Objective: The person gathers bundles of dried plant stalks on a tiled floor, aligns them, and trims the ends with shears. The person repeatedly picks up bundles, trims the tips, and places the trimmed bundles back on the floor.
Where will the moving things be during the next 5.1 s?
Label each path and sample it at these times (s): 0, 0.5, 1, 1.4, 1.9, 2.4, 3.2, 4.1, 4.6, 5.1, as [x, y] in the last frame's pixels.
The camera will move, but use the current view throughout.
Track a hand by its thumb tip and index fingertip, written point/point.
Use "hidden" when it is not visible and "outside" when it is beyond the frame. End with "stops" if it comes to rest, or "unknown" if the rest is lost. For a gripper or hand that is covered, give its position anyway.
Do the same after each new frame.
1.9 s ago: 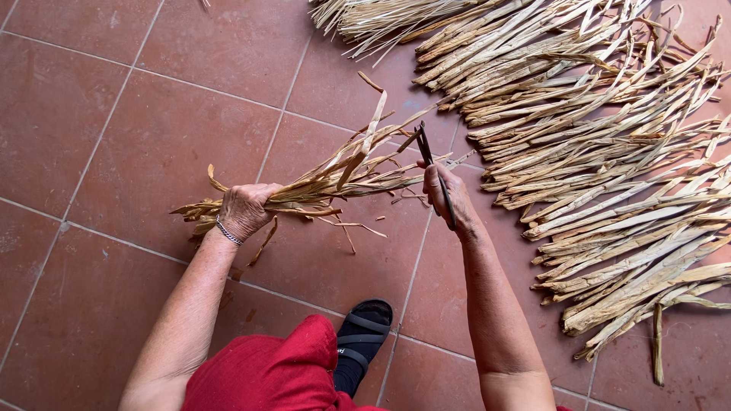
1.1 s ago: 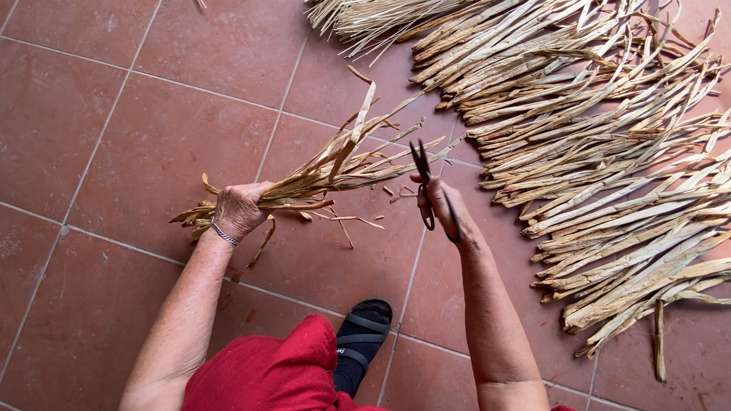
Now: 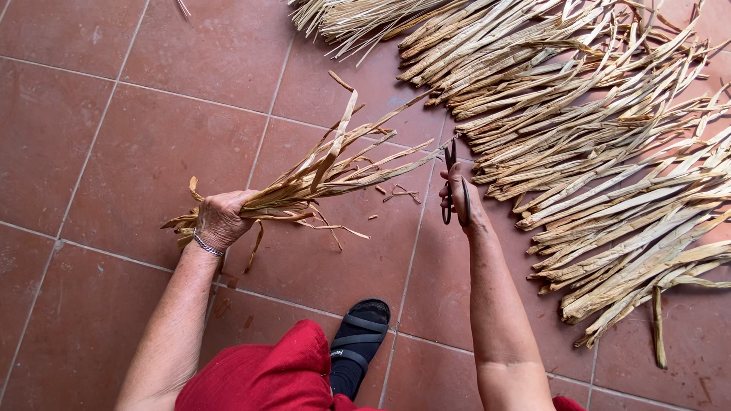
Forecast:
black metal shears: [453, 183] [466, 182] [407, 209] [404, 179] [398, 184] [410, 178] [421, 173] [385, 209] [383, 233] [378, 259]
bundle of dried stalks: [286, 196] [281, 187] [275, 171] [295, 189] [299, 197] [295, 195] [291, 182] [236, 148] [259, 139] [357, 135]
left hand: [267, 203]/[260, 192] [262, 203]/[254, 190] [266, 199]/[259, 179] [278, 199]/[270, 187] [275, 201]/[273, 192] [277, 199]/[271, 191] [280, 194]/[269, 186] [247, 182]/[243, 180] [280, 156]/[275, 155] [375, 172]/[377, 173]
right hand: [459, 165]/[442, 176] [476, 161]/[448, 181] [408, 199]/[386, 203] [392, 170]/[388, 173] [385, 157]/[379, 185] [403, 161]/[393, 178] [424, 154]/[403, 171] [384, 191]/[370, 204] [375, 252]/[378, 226] [360, 271]/[398, 195]

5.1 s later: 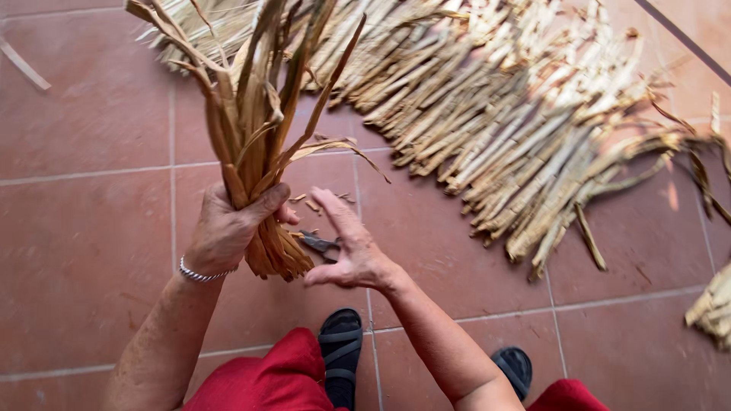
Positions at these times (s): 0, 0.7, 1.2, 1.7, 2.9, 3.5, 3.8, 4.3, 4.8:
bundle of dried stalks: [251, 160] [424, 208] [570, 270] outside [697, 241] [678, 248] [683, 258] [690, 260] outside
left hand: [282, 188]/[286, 188] [347, 149]/[349, 152] [402, 153]/[398, 143] [708, 133]/[694, 115] [545, 254]/[540, 244] [553, 256]/[529, 238] [547, 262]/[533, 237] [537, 281]/[560, 258] [530, 300]/[547, 280]
right hand: [310, 282]/[320, 199] [367, 308]/[363, 263] [486, 351]/[467, 292] [673, 277]/[682, 261] [547, 245]/[564, 241] [563, 267]/[563, 255] [571, 277]/[577, 257] [564, 268]/[561, 261] [658, 293]/outside

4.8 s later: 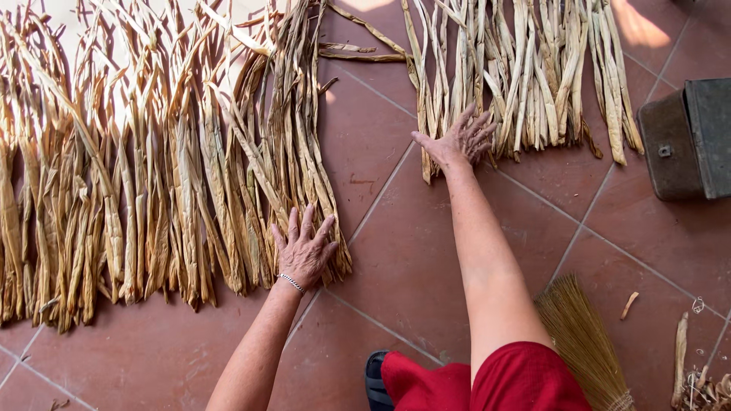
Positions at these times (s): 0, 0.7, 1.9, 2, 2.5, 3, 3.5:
bundle of dried stalks: [455, 69] [459, 49] [302, 155] [314, 171] [259, 177] [266, 180] [258, 182]
single dried stalk: hidden [371, 58] [371, 58] [371, 58] [371, 58] [371, 58] [388, 67]
left hand: [334, 246]/[331, 218] [336, 243]/[331, 215] [343, 206]/[340, 211] [350, 226]/[344, 231] [330, 225]/[325, 217] [333, 231]/[334, 227] [324, 234]/[324, 230]
right hand: [413, 138]/[476, 99] [453, 140]/[478, 114] [386, 117]/[382, 124] [377, 101]/[374, 108] [301, 70]/[302, 71] [353, 85]/[362, 57] [448, 63]/[450, 68]

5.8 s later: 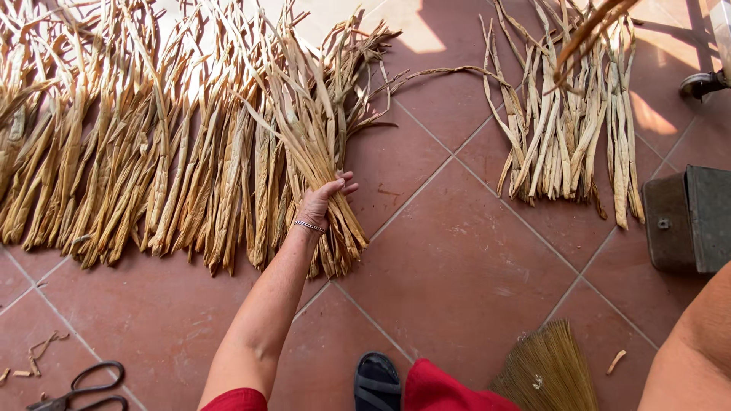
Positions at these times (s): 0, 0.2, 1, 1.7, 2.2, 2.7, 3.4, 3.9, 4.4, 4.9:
bundle of dried stalks: [314, 148] [316, 157] [307, 223] [302, 230] [310, 242] [345, 239] [412, 235] [412, 239] [390, 234] [256, 165]
single dried stalk: hidden hidden hidden [372, 190] [367, 214] hidden hidden hidden hidden hidden
single dried stalk: hidden hidden [368, 225] [368, 225] [368, 225] [368, 225] [375, 214] [383, 198] hidden hidden
left hand: [340, 182]/[341, 173] [344, 196]/[346, 178] [325, 282]/[327, 277] [319, 281]/[319, 281] [326, 283]/[335, 276] [352, 313]/[346, 278] [359, 293]/[364, 291] [360, 283]/[351, 279] [377, 289]/[361, 247] [302, 249]/[298, 231]

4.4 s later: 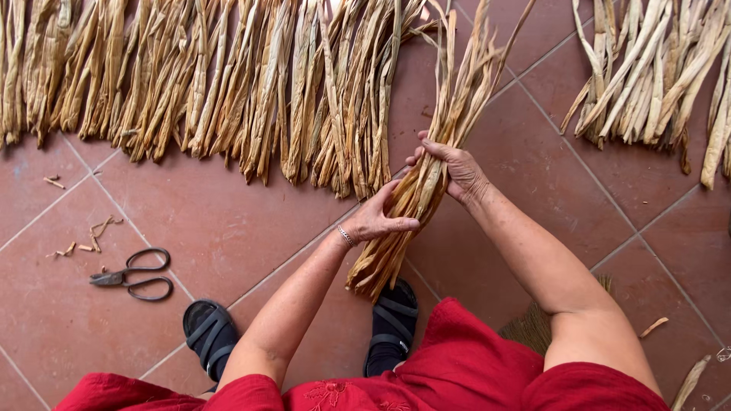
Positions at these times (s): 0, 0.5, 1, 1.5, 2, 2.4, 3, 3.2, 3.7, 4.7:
black metal shears: [131, 276] [131, 276] [131, 276] [131, 276] [131, 276] [131, 276] [131, 276] [131, 276] [179, 228] [142, 267]
bundle of dried stalks: [434, 166] [294, 56] [107, 68] [90, 98] [16, 231] [138, 307] [137, 314] [131, 323] [81, 335] [125, 326]
left hand: [412, 221]/[400, 177] [339, 165]/[336, 146] [203, 176]/[189, 157] [213, 186]/[130, 132] [90, 300]/[82, 278] [184, 345]/[178, 325] [143, 280]/[140, 265] [115, 290]/[120, 279] [50, 313]/[93, 300] [102, 289]/[141, 292]
right hand: [426, 142]/[419, 135] [261, 118]/[248, 69] [58, 160]/[16, 102] [77, 169]/[67, 149] outside [80, 295]/[82, 275] [85, 303]/[90, 275] [106, 293]/[106, 267] [218, 226]/[195, 221] [154, 283]/[146, 240]

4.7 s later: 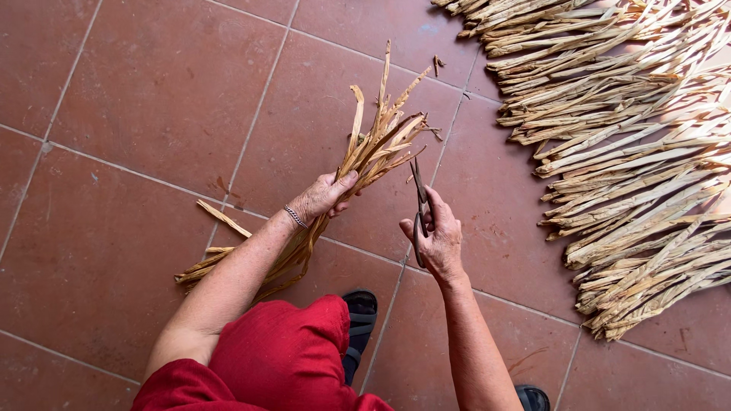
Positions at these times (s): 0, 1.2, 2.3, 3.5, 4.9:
black metal shears: [420, 212] [441, 199] [447, 200] [459, 187] [413, 221]
bundle of dried stalks: [326, 205] [334, 207] [329, 209] [333, 211] [288, 190]
left hand: [355, 172]/[355, 196] [362, 188]/[360, 209] [360, 197]/[362, 201] [360, 210]/[365, 204] [290, 170]/[320, 183]
right hand: [400, 221]/[426, 189] [431, 198]/[442, 174] [437, 198]/[445, 174] [456, 178]/[449, 168] [426, 211]/[393, 200]

